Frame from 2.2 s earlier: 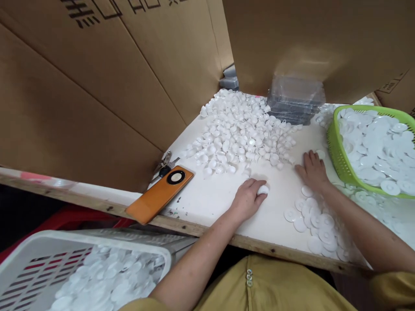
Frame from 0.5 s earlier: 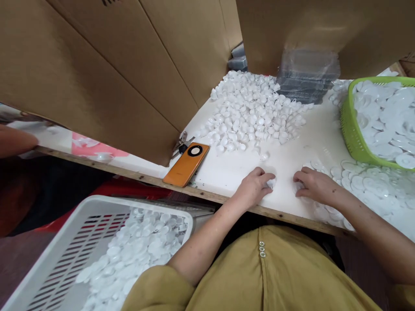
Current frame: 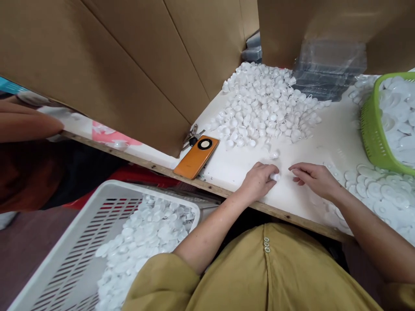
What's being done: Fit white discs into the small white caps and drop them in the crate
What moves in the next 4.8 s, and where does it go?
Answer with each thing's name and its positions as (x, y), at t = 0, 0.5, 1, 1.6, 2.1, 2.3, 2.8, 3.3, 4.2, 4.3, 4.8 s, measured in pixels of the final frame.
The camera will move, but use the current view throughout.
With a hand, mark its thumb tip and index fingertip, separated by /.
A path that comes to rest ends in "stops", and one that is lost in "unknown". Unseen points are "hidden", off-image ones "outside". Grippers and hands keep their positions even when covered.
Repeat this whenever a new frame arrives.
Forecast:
white disc: (291, 175) (278, 178) (279, 180) (273, 179) (276, 181) (270, 178) hidden hidden hidden hidden hidden
small white cap: (275, 155) (275, 155) (275, 155) (275, 155) (275, 155) (275, 155) (275, 155) (285, 165) (282, 173) (282, 171) (238, 181)
white disc: hidden hidden hidden hidden hidden hidden hidden (310, 171) (284, 172) (283, 169) (238, 179)
left hand: (274, 182)/(278, 175) (277, 185)/(275, 176) (277, 185)/(275, 178) (276, 188)/(271, 180) (274, 186)/(270, 178) (272, 185)/(268, 181) (197, 187)/(196, 182) (282, 169)/(285, 162) (287, 179)/(283, 171) (287, 175)/(281, 170) (241, 187)/(242, 181)
right hand: (295, 172)/(290, 173) (279, 175)/(275, 175) (276, 175)/(280, 176) (271, 179)/(279, 180) (271, 179)/(275, 177) (273, 177)/(278, 177) (327, 164)/(323, 164) (308, 167)/(310, 168) (280, 170)/(287, 167) (281, 170)/(288, 167) (309, 166)/(311, 168)

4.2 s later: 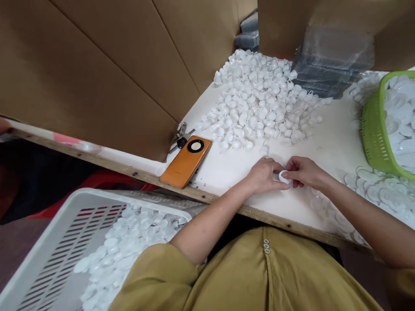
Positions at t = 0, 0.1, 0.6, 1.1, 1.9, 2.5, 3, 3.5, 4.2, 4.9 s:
small white cap: (282, 177) (283, 175) (236, 190) hidden hidden hidden hidden hidden hidden hidden
white disc: (285, 176) (283, 173) (236, 188) hidden hidden hidden hidden hidden hidden hidden
white disc: hidden hidden hidden hidden (298, 180) (279, 176) (277, 170) hidden hidden hidden
white disc: hidden hidden hidden hidden hidden hidden hidden (311, 169) (290, 160) (292, 167)
left hand: (288, 185)/(283, 175) (288, 181)/(281, 174) (240, 198)/(240, 190) (225, 176)/(225, 176) (280, 182)/(278, 173) (281, 185)/(276, 176) (279, 177)/(277, 173) (152, 234)/(150, 222) (272, 171)/(270, 162) (268, 169)/(267, 158)
right hand: (281, 175)/(288, 171) (281, 174)/(289, 171) (312, 171)/(313, 173) (318, 189)/(320, 181) (300, 176)/(301, 180) (278, 173)/(285, 174) (277, 173)/(283, 174) (322, 177)/(326, 173) (288, 159)/(286, 144) (293, 168)/(292, 164)

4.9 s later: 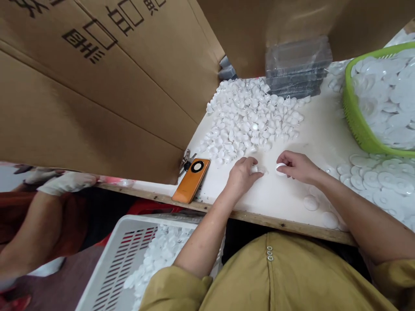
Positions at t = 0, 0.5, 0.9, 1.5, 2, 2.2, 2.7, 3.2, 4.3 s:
white disc: (281, 168) (280, 172) (281, 171) (278, 172) (282, 173) (282, 180) (281, 181) (275, 176) hidden
small white cap: (262, 169) (262, 169) (262, 169) (262, 169) (279, 181) (279, 182) (278, 183) (276, 176) hidden
left hand: (259, 175)/(256, 165) (245, 181)/(250, 173) (249, 168)/(252, 163) (251, 173)/(250, 162) (280, 185)/(277, 181) (280, 187)/(278, 181) (280, 187)/(278, 181) (280, 177)/(277, 175) (167, 234)/(166, 231)
right hand: (279, 169)/(279, 166) (280, 172)/(277, 170) (280, 170)/(278, 168) (278, 169)/(277, 167) (278, 173)/(282, 171) (277, 179)/(281, 176) (274, 180)/(277, 177) (274, 178)/(280, 172) (330, 171)/(333, 167)

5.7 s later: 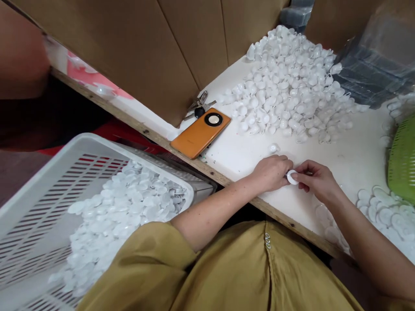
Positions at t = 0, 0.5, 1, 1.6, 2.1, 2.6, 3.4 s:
small white cap: (274, 149) (274, 149) (274, 149) (274, 149) (274, 149) (274, 149) (280, 161)
white disc: hidden hidden hidden hidden hidden (325, 179) (289, 164)
left hand: (294, 181)/(287, 175) (293, 183)/(288, 174) (291, 185)/(290, 175) (293, 182)/(291, 176) (291, 184)/(290, 176) (147, 208)/(144, 198) (281, 170)/(280, 163)
right hand: (290, 175)/(297, 174) (288, 175)/(297, 173) (291, 178)/(297, 175) (292, 176)/(294, 178) (289, 174)/(297, 171) (324, 181)/(330, 177) (288, 160)/(293, 160)

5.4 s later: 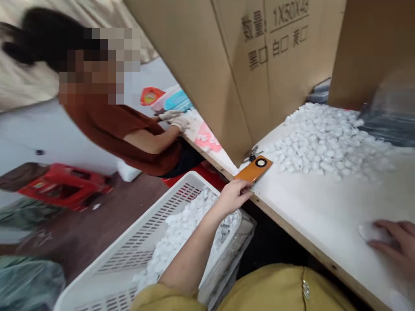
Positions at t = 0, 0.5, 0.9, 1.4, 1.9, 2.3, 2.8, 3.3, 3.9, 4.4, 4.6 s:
small white cap: hidden hidden (326, 201) (330, 207) (323, 215) (319, 215) (322, 214) hidden hidden hidden hidden
white disc: hidden hidden (380, 233) (389, 223) (335, 225) (323, 215) (322, 211) hidden hidden hidden hidden
small white cap: hidden hidden hidden hidden hidden hidden hidden (370, 233) (377, 226) (332, 214) (331, 214)
white disc: hidden hidden hidden hidden hidden hidden hidden hidden (397, 233) (386, 233) (348, 217)
left hand: (251, 193)/(253, 188) (289, 175)/(290, 165) (329, 204)/(323, 197) (331, 213)/(336, 207) (323, 222)/(325, 216) (323, 225)/(322, 217) (324, 218)/(320, 213) (222, 204)/(220, 204) (386, 245)/(376, 238) (331, 219)/(335, 213) (331, 220)/(332, 213)

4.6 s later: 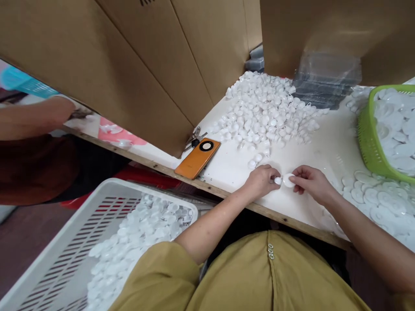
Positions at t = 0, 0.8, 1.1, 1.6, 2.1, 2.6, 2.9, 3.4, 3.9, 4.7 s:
white disc: (289, 180) (278, 177) (272, 180) hidden hidden hidden hidden hidden hidden hidden
small white cap: (252, 164) (252, 164) (252, 164) (252, 164) (253, 170) (271, 183) (271, 184) (273, 178) (188, 213) hidden
white disc: hidden hidden hidden (319, 170) (319, 167) (280, 182) (272, 183) (273, 175) (188, 212) hidden
left hand: (278, 186)/(279, 179) (279, 183)/(275, 176) (270, 185)/(268, 182) (210, 175)/(208, 177) (257, 176)/(259, 169) (272, 189)/(272, 183) (273, 190)/(272, 183) (275, 183)/(269, 176) (193, 220)/(198, 206) (234, 110)/(230, 110)
right hand: (288, 177)/(293, 178) (277, 179)/(283, 176) (279, 177)/(284, 177) (315, 173)/(320, 169) (318, 167)/(321, 165) (280, 181)/(283, 181) (269, 183)/(277, 181) (271, 178)/(278, 175) (281, 184)/(281, 183) (301, 178)/(299, 166)

